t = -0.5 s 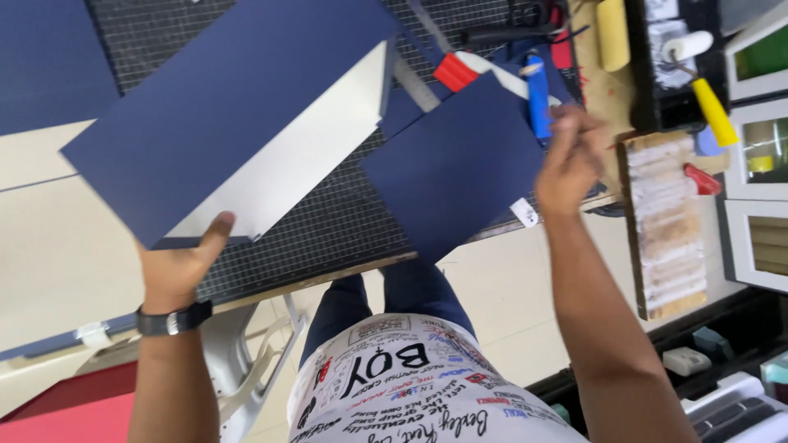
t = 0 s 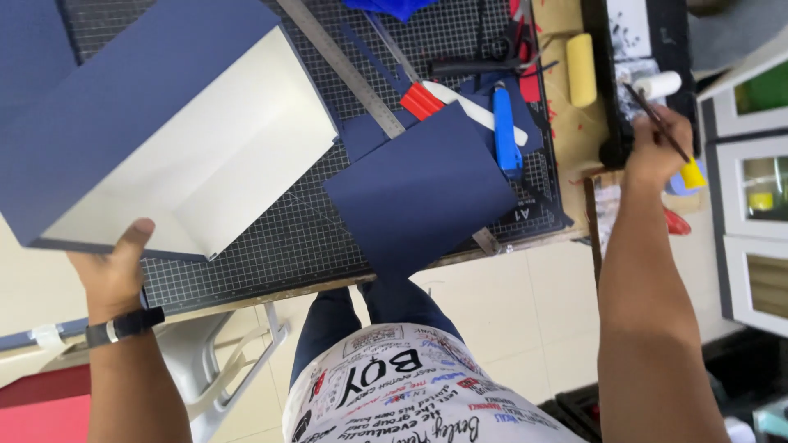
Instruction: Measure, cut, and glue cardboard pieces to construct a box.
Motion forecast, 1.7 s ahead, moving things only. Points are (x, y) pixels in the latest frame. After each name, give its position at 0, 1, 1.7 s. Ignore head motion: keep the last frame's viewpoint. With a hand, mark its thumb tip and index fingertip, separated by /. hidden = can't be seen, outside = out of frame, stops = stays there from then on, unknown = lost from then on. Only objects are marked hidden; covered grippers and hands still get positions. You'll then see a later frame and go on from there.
navy box with white interior: (172, 135) (127, 121) (153, 117)
thin dark glue brush: (656, 122) (623, 138) (623, 138)
left hand: (141, 218)/(83, 185) (34, 197)/(74, 195) (135, 208)/outside
right hand: (643, 117)/(661, 110) (330, 184)/(322, 170) (445, 154)/(448, 140)

